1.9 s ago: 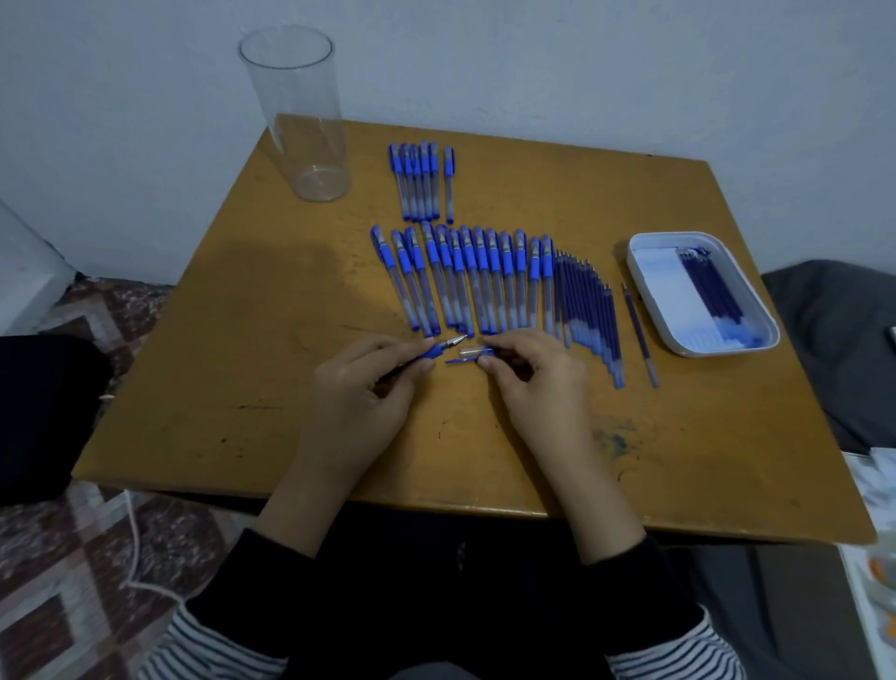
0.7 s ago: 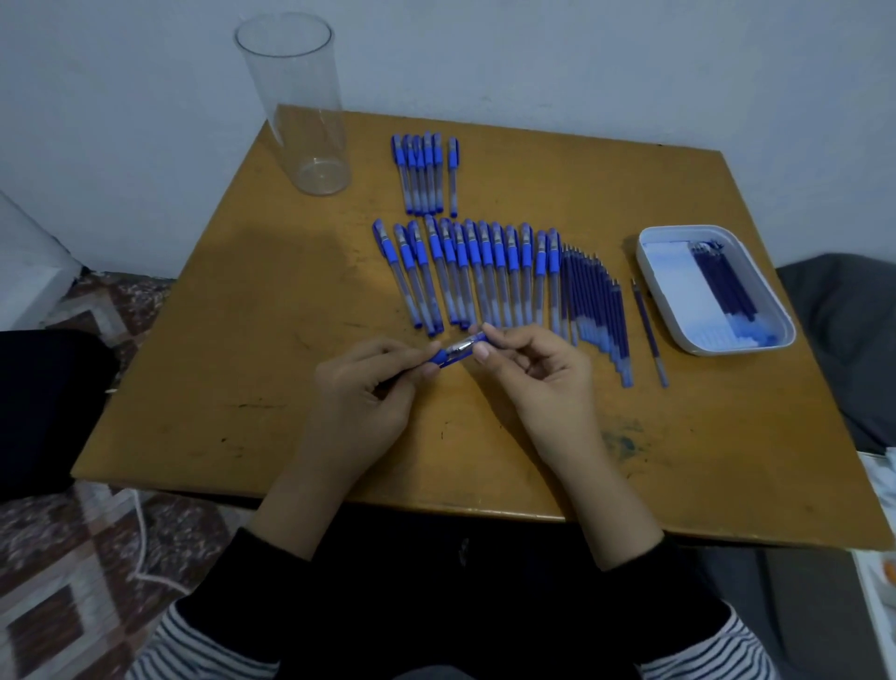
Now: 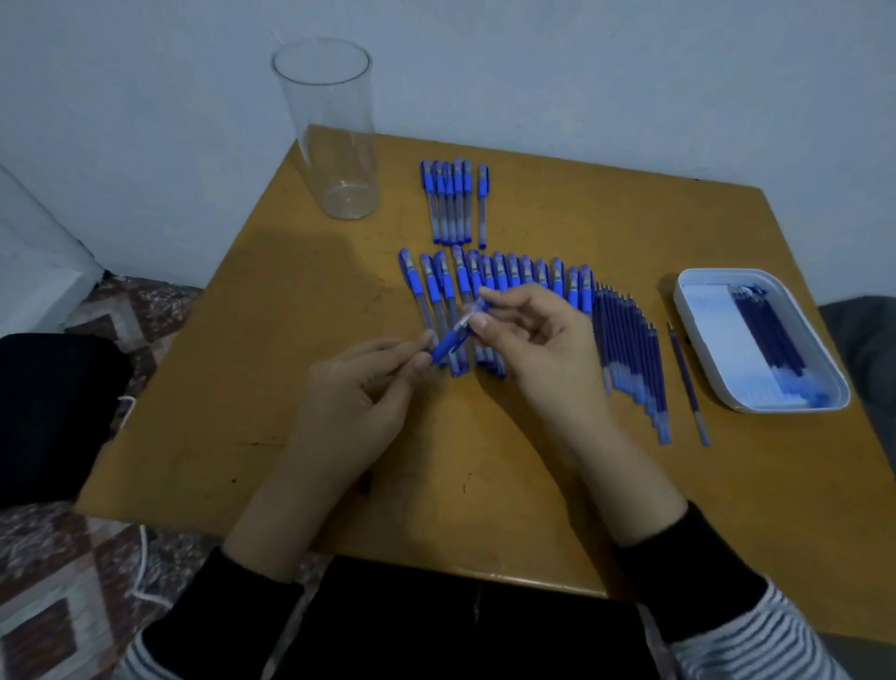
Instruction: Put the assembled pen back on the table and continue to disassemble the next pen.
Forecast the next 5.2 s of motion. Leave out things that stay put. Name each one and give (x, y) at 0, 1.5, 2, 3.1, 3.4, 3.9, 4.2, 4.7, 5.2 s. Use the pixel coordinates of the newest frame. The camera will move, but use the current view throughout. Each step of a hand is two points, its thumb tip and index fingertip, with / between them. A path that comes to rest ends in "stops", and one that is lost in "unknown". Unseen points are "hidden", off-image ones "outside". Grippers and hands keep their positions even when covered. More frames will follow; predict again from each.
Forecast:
blue gel pen: (437, 353) (405, 304) (415, 309) stops
clear pen cap with blue clip: (470, 314) (402, 258) hidden hidden (402, 258) stops
blue gel pen: (483, 206) (483, 206) (483, 206) (501, 209) (501, 251) (504, 315) (506, 373) (505, 391) (501, 398)
clear pen cap with blue clip: (484, 174) (484, 174) (484, 174) (485, 169) (487, 188) (528, 271) (535, 340) (539, 365) (550, 363)
left hand: (419, 354)/(425, 329) (368, 265)/(351, 232) (410, 235)/(403, 209) (459, 248)/(451, 197) (489, 249)/(482, 195) (502, 316)/(510, 272) (501, 383)/(514, 340) (515, 406)/(523, 369) (505, 406)/(528, 365)
right hand: (477, 322)/(479, 305) (401, 252)/(392, 237) (487, 203)/(489, 195) (513, 237)/(511, 221) (517, 305)/(517, 275) (576, 348)/(581, 317) (558, 357)/(568, 316) (542, 376)/(558, 366) (553, 364)/(570, 361)

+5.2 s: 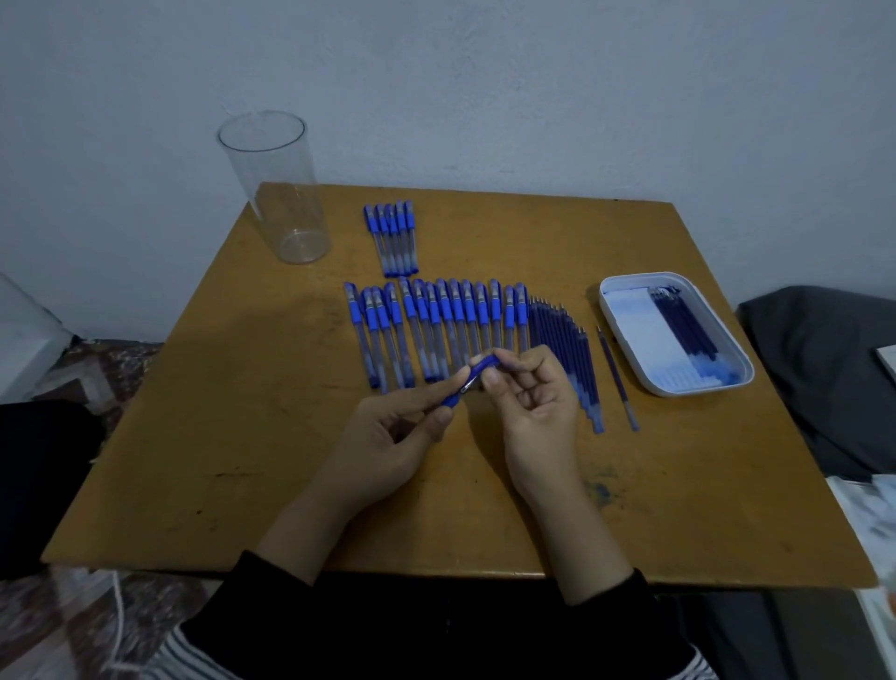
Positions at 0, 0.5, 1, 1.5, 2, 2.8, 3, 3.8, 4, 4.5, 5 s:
blue gel pen: (442, 405) (438, 398) (426, 395) (417, 398) (433, 415) (438, 419) (441, 423) (438, 419) (438, 419) (425, 407) (423, 406)
clear pen cap with blue clip: (482, 369) (498, 363) (467, 402) (464, 401) stops
small metal pen tip cone: hidden (462, 372) (463, 380) (451, 389) (461, 411) (470, 412) (467, 417) (471, 413) (475, 411) (490, 405) (463, 428)
left hand: (446, 412)/(461, 373) (442, 398)/(461, 364) (431, 400)/(433, 363) (413, 407)/(422, 377) (426, 420)/(436, 395) (431, 422)/(439, 400) (431, 427)/(444, 402) (436, 425)/(439, 399) (436, 426)/(438, 400) (422, 413)/(424, 388) (418, 411)/(422, 386)
right hand: (482, 369)/(496, 365) (512, 365)/(515, 351) (478, 410)/(477, 396) (471, 408)/(475, 389) (469, 412)/(464, 404) (460, 424)/(466, 394) (470, 423)/(468, 409) (470, 418)/(468, 406) (471, 421)/(471, 403) (487, 410)/(484, 398) (467, 432)/(450, 411)

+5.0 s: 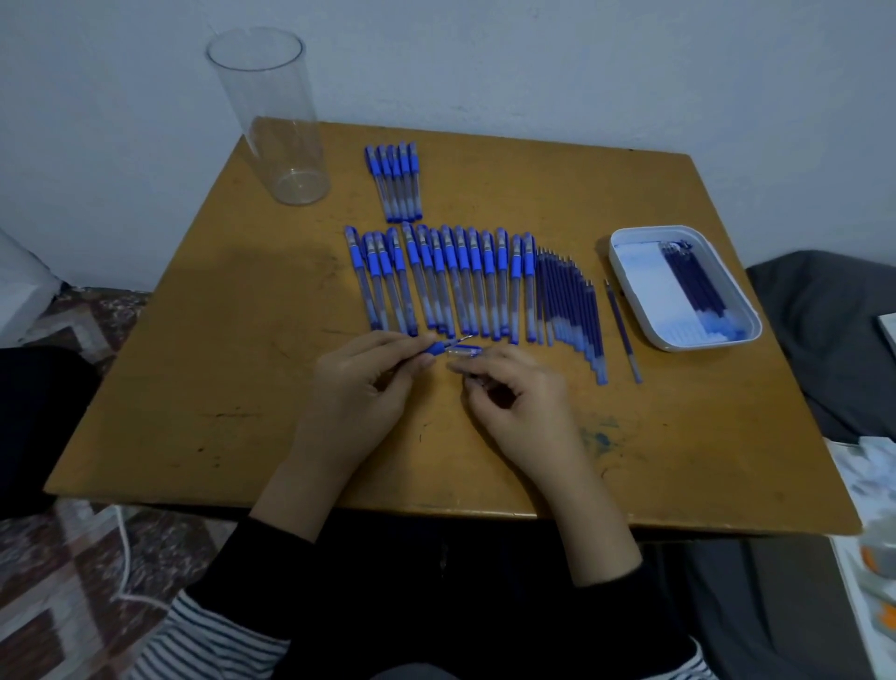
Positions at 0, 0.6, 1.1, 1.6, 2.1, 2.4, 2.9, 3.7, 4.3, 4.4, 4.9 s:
blue gel pen: (427, 352) (434, 359) (434, 359) (436, 358) (445, 332) (449, 286) (460, 283) (533, 295) (608, 321) stops
blue ink refill: hidden (470, 351) (492, 345) (500, 335) (534, 311) (590, 299) (540, 300) hidden hidden hidden hidden
left hand: (422, 357)/(426, 332) (431, 364)/(435, 338) (429, 364)/(435, 339) (429, 365)/(436, 339) (444, 336)/(450, 312) (448, 288)/(455, 266) (460, 288)/(467, 266) (538, 296)/(537, 271) (616, 328)/(616, 296) stops
right hand: (471, 380)/(454, 358) (477, 368)/(484, 337) (530, 338)/(532, 329) (529, 339)/(530, 314) (587, 303)/(593, 283) (604, 271)/(597, 241) (554, 264)/(550, 251) (631, 276)/(622, 268) (719, 315)/(703, 306) (712, 314)/(694, 304) (692, 311)/(675, 297)

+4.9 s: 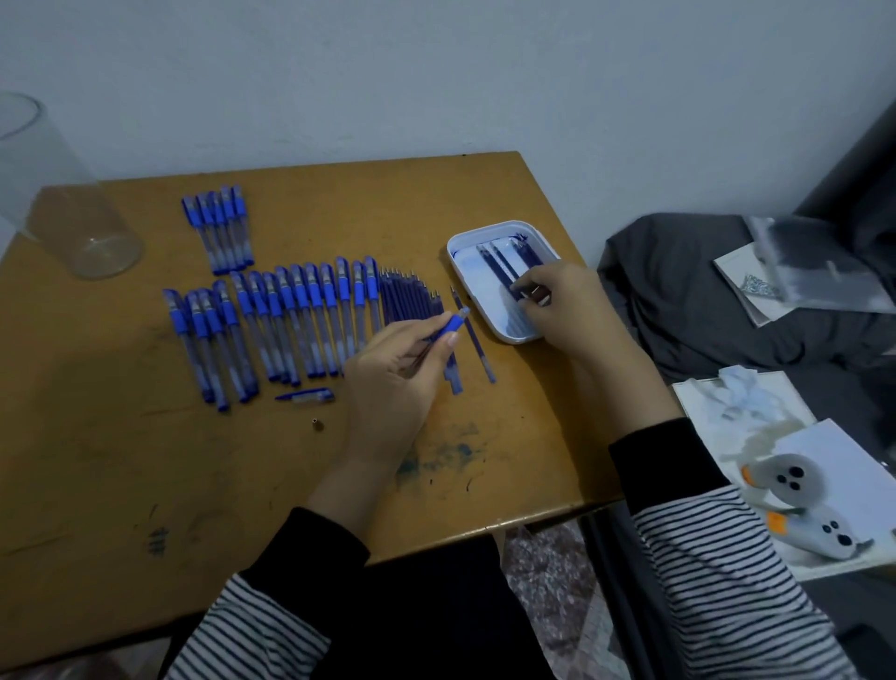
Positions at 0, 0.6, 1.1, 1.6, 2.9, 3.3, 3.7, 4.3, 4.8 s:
blue gel pen: (441, 332) (442, 333) (437, 331) (434, 331) (347, 350) (272, 377) (237, 409) (231, 424) (234, 423)
blue ink refill: (504, 279) (488, 283) (481, 270) (485, 259) (388, 297) (301, 343) (271, 376) (264, 384) (268, 387)
left hand: (450, 336)/(442, 307) (450, 338)/(443, 308) (446, 336)/(438, 305) (444, 335)/(436, 306) (356, 349)/(348, 319) (285, 380)/(272, 347) (247, 408)/(240, 380) (240, 424)/(231, 396) (241, 429)/(236, 396)
right hand: (531, 300)/(515, 289) (515, 294)/(494, 295) (501, 289)/(482, 271) (475, 281)/(476, 263) (398, 302)/(392, 274) (322, 347)/(305, 328) (319, 379)/(297, 354) (316, 432)/(317, 410) (316, 429)/(313, 412)

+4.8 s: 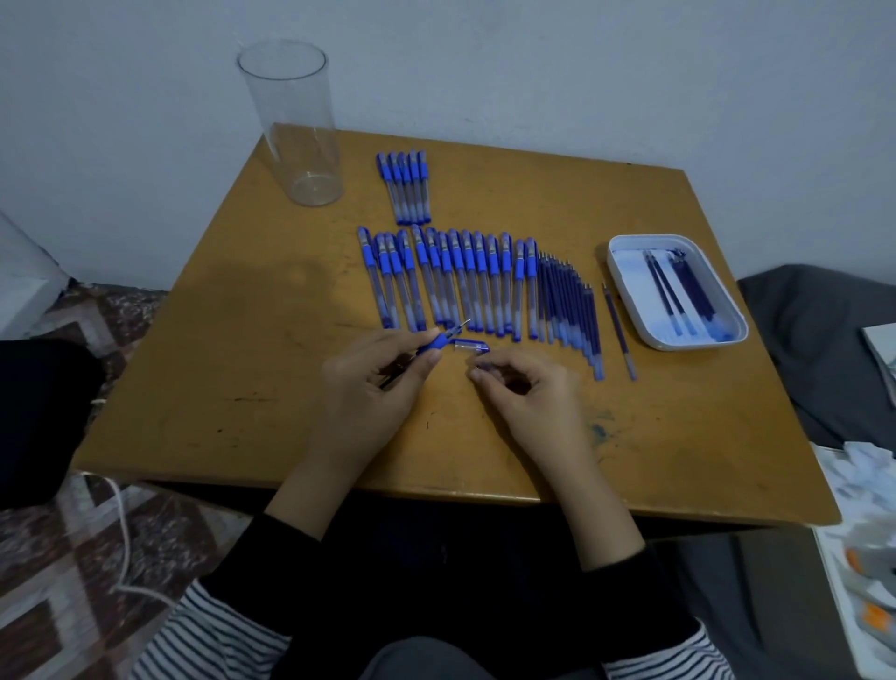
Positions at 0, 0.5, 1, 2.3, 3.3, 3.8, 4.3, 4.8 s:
blue gel pen: (426, 348) (426, 351) (424, 356) (432, 365) (412, 350) (421, 359) (425, 348) (416, 338)
clear pen cap with blue clip: (470, 345) (470, 345) (470, 345) (470, 345) (472, 331) (473, 329) (458, 320) (445, 310)
small metal pen tip cone: (473, 367) (489, 318) (461, 337) (468, 352) (450, 327) (458, 339) hidden hidden
left hand: (432, 353)/(430, 326) (434, 354)/(432, 329) (436, 360)/(435, 335) (441, 370)/(440, 345) (427, 354)/(422, 328) (435, 363)/(430, 344) (426, 358)/(423, 336) (420, 345)/(418, 329)
right hand: (474, 374)/(473, 360) (495, 327)/(494, 302) (465, 335)/(459, 335) (474, 352)/(465, 345) (490, 341)/(487, 328) (496, 330)/(486, 309) (465, 330)/(471, 314) (453, 321)/(457, 304)

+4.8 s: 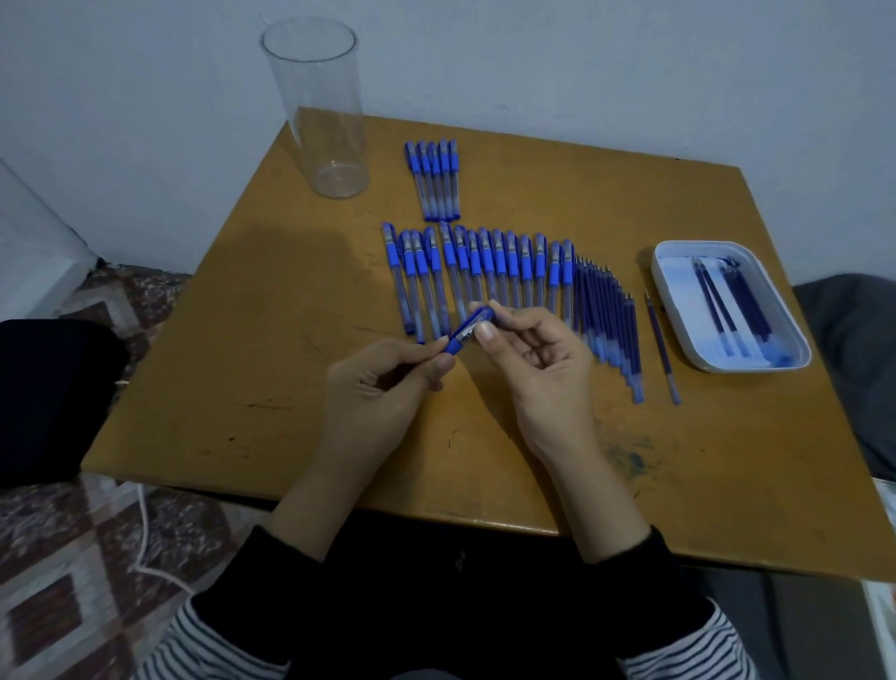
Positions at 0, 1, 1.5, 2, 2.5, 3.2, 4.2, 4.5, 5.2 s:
blue gel pen: (442, 355) (373, 264) stops
clear pen cap with blue clip: (475, 322) (380, 210) (374, 216) (375, 224) stops
blue gel pen: (455, 179) (455, 179) (455, 179) (455, 179) (455, 179) (469, 187) (456, 306) (477, 340) (476, 350)
left hand: (445, 359)/(443, 342) (354, 246)/(351, 224) (364, 248)/(341, 213) (369, 244)/(348, 208) (403, 242)/(380, 201) (399, 240)/(381, 200) (459, 269)/(464, 229) (471, 335)/(488, 311) (478, 340)/(500, 316)
right hand: (482, 334)/(488, 316) (385, 212)/(379, 201) (379, 217)/(366, 207) (409, 181)/(398, 176) (457, 184)/(454, 171) (471, 194)/(465, 183) (510, 314)/(507, 286) (505, 314)/(510, 288) (511, 328)/(519, 320)

